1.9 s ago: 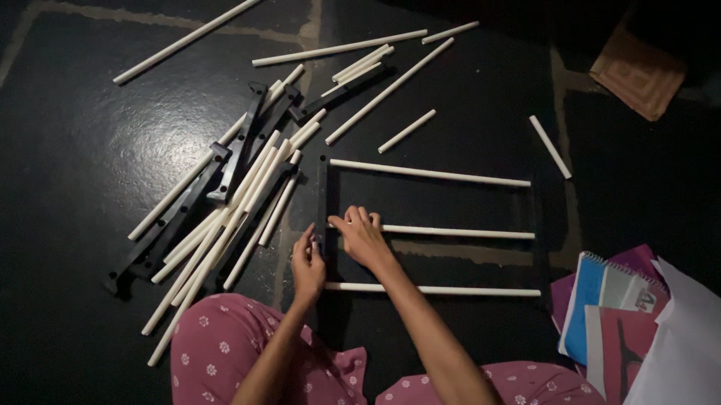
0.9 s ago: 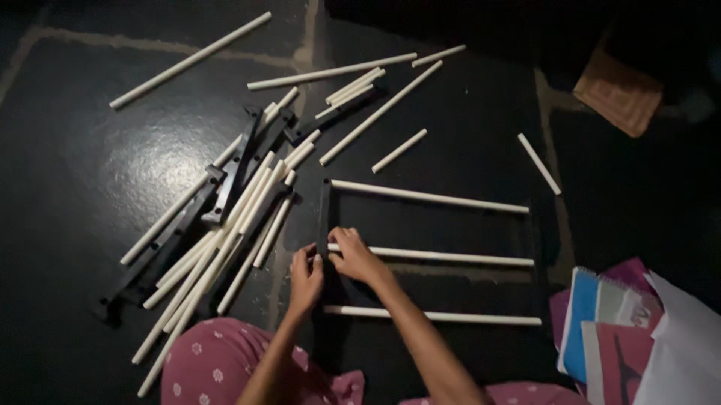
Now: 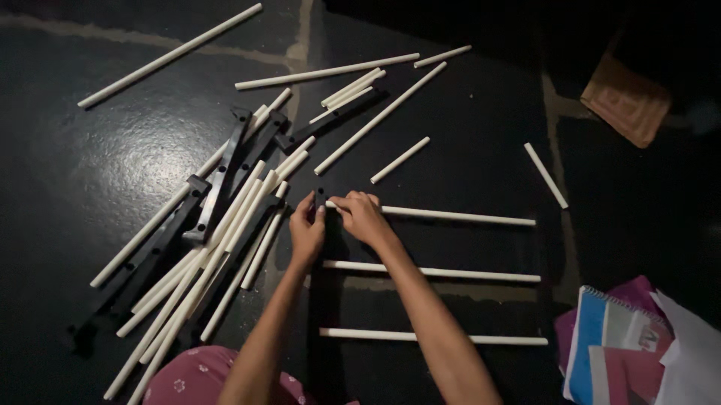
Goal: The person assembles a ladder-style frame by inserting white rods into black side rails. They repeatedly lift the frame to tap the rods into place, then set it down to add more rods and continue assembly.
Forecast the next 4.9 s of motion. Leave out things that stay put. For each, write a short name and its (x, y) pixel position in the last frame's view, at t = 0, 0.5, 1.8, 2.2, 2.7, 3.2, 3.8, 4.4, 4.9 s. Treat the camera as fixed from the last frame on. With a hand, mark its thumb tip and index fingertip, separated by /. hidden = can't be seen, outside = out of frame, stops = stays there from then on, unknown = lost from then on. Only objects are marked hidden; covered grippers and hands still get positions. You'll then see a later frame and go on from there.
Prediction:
ladder frame of black rails and three white rods: (430, 272) (431, 271) (424, 274) (437, 235) (523, 231) (528, 398) (479, 307) (487, 322) (475, 318)
left hand: (322, 206)/(313, 189) (321, 209)/(314, 193) (328, 219)/(315, 202) (276, 165)/(275, 146) (313, 231)/(327, 238) (191, 188)/(194, 145) (489, 53)/(445, 57) (497, 67)/(448, 69) (486, 73)/(436, 85)
right hand: (341, 211)/(332, 203) (341, 208)/(330, 201) (539, 230)/(543, 231) (619, 210)/(599, 206) outside (520, 215)/(508, 144) outside (570, 65)/outside outside

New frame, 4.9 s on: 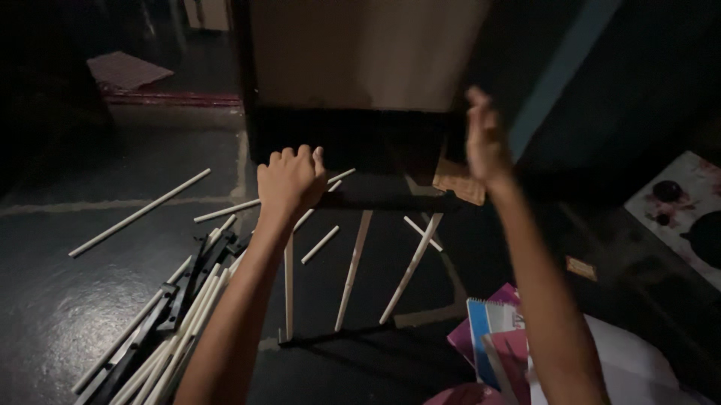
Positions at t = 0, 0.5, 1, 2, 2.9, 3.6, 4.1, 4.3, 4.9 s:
ladder frame of black rails and three white rods: (355, 264) (357, 266) (358, 265) (357, 274) (338, 227) (357, 254) (374, 266) stops
left hand: (318, 151)/(307, 160) (308, 135)/(298, 128) (295, 124)/(287, 115) (315, 124)/(293, 96) (192, 224)/(200, 221) (367, 195)/(351, 183) (395, 210)/(380, 195) (392, 210)/(380, 195) (331, 177)/(329, 185)
right hand: (471, 110)/(470, 91) (394, 96)/(392, 66) (324, 145)/(335, 118) (335, 153)/(343, 119) (502, 183)/(473, 200) (509, 167)/(504, 160) (443, 143)/(444, 154) (428, 145)/(431, 140) (380, 125)/(384, 117)

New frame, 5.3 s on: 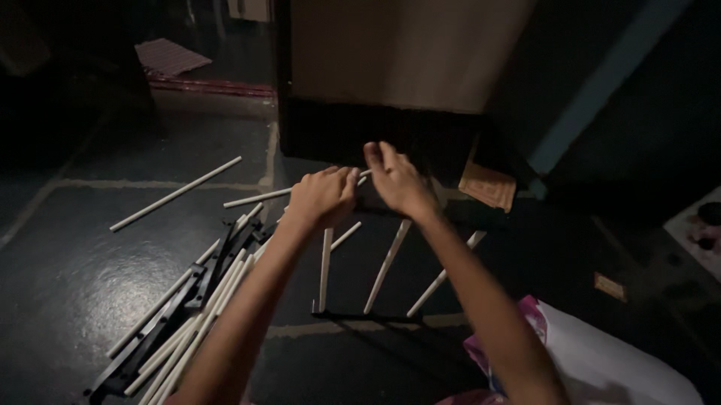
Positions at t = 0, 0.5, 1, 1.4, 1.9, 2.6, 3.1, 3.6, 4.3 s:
ladder frame of black rails and three white rods: (388, 262) (385, 269) (389, 270) (377, 252) (355, 309) (358, 320) stops
short white rod: (443, 246) (443, 246) (443, 246) (443, 246) (443, 246) (439, 248) (445, 227) (429, 226) (338, 244)
short white rod: (345, 236) (345, 236) (345, 236) (345, 236) (345, 236) (345, 236) (345, 236) (345, 236) (320, 251)
left hand: (353, 173)/(351, 177) (371, 149)/(363, 123) (380, 175)/(374, 169) (329, 204)/(328, 188) (274, 324)/(271, 332) (265, 345)/(251, 326) (273, 342)/(259, 317) (273, 352)/(260, 328) (282, 340)/(267, 316)
right hand: (370, 145)/(386, 139) (379, 170)/(386, 142) (391, 157)/(398, 138) (482, 211)/(493, 207) (447, 299)/(455, 287) (452, 275)/(458, 267) (450, 257)/(462, 251) (436, 253)/(438, 253) (335, 251)/(336, 253)

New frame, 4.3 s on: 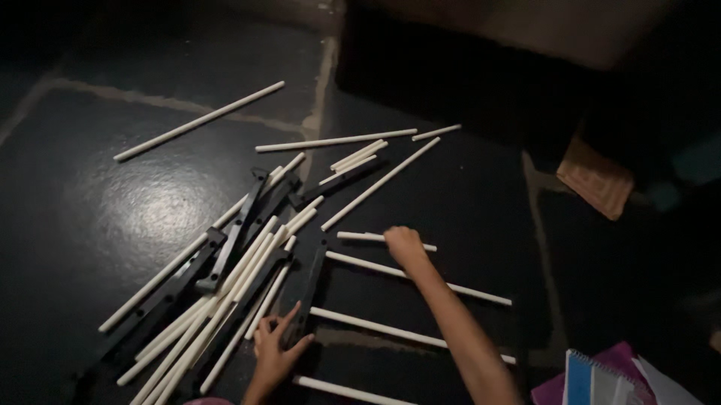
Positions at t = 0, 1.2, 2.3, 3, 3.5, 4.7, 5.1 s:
ladder frame of black rails and three white rods: (408, 335) (408, 335) (408, 335) (408, 335) (408, 335) (452, 349) (492, 373)
short white rod: (401, 241) (317, 246) (424, 271) (662, 340) (696, 355) outside outside
short white rod: (372, 237) (328, 241) (357, 231) stops
left hand: (312, 341)/(298, 308) (321, 345)/(304, 312) (318, 336)/(303, 307) (308, 327)/(309, 300) (305, 326)/(312, 301) (313, 303)/(289, 290) (277, 303)/(265, 288)
right hand: (389, 237)/(389, 239) (338, 239)/(338, 231) (390, 251)/(393, 250) (529, 295)/(529, 294) (522, 302)/(523, 300) (435, 338)/(457, 311) (400, 361)/(400, 346)

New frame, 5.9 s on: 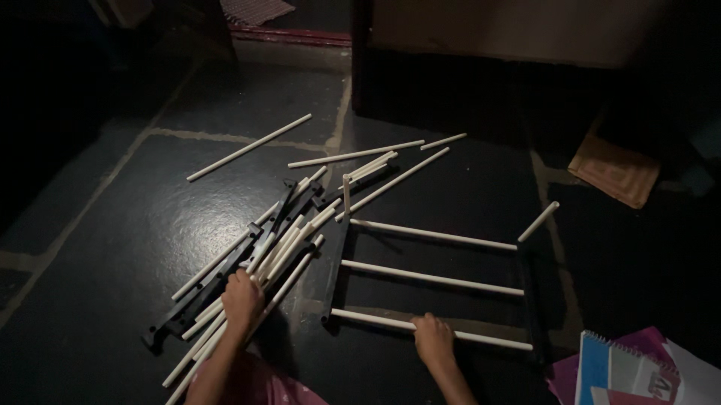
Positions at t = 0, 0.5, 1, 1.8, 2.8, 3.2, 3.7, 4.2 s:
short white rod: (259, 256) (282, 252) (278, 235) (276, 253) (422, 290) (435, 281) stops
short white rod: hidden hidden hidden (286, 270) (308, 255) (306, 251) (320, 263) (324, 264)
left hand: (257, 279)/(247, 278) (270, 270)/(259, 265) (272, 257)/(262, 254) (274, 278)/(273, 269) (321, 267)/(324, 261) (324, 263)/(322, 255) (325, 267)/(329, 264) (329, 270)/(329, 268)
right hand: (416, 330)/(413, 322) (416, 332)/(415, 325) (415, 331)/(414, 322) (413, 330)/(414, 323) (409, 298)/(412, 301) (420, 285)/(418, 283) stops

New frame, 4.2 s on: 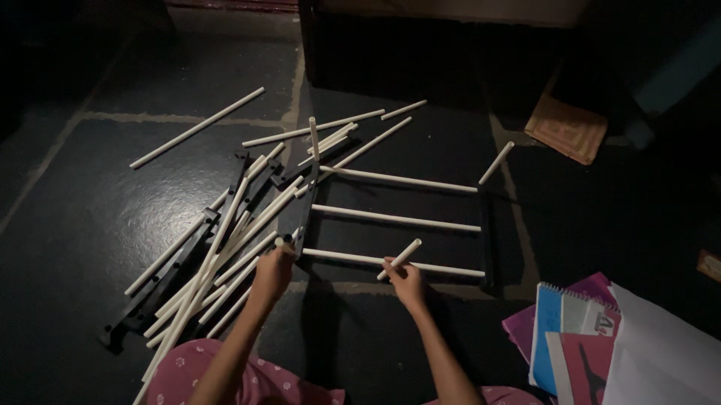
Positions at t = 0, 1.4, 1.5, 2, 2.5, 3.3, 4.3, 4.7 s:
ladder frame of black rails and three white rods: (397, 218) (397, 218) (397, 218) (397, 218) (392, 221) (439, 220) (483, 208) (483, 208)
short white rod: (497, 163) (497, 163) (497, 163) (497, 163) (498, 168) (535, 170) (565, 145) (565, 145)
short white rod: (314, 141) (314, 141) (314, 141) (314, 141) (312, 144) (366, 137) (403, 136) (403, 136)
short white rod: (399, 259) (525, 275) (520, 275) (517, 277) (511, 274) (556, 279) (605, 249) (605, 249)
short white rod: (286, 249) (290, 252) (290, 251) (291, 252) (287, 244) (340, 235) (407, 236) (407, 236)
black plastic side rail: (321, 159) (321, 159) (321, 159) (321, 159) (321, 159) (321, 159) (308, 165) (327, 201)
left hand: (292, 255)/(292, 252) (289, 262)/(291, 250) (289, 262)/(292, 252) (291, 263)/(291, 255) (291, 259)/(291, 257) (319, 250)/(324, 227) (281, 190)/(276, 187) (324, 258)/(322, 255)
right hand: (384, 265)/(385, 262) (501, 275)/(507, 272) (500, 276)/(506, 273) (495, 282)/(498, 276) (493, 277)/(498, 277) (453, 287)/(479, 273) (490, 262)/(509, 249) (462, 236)/(461, 239)

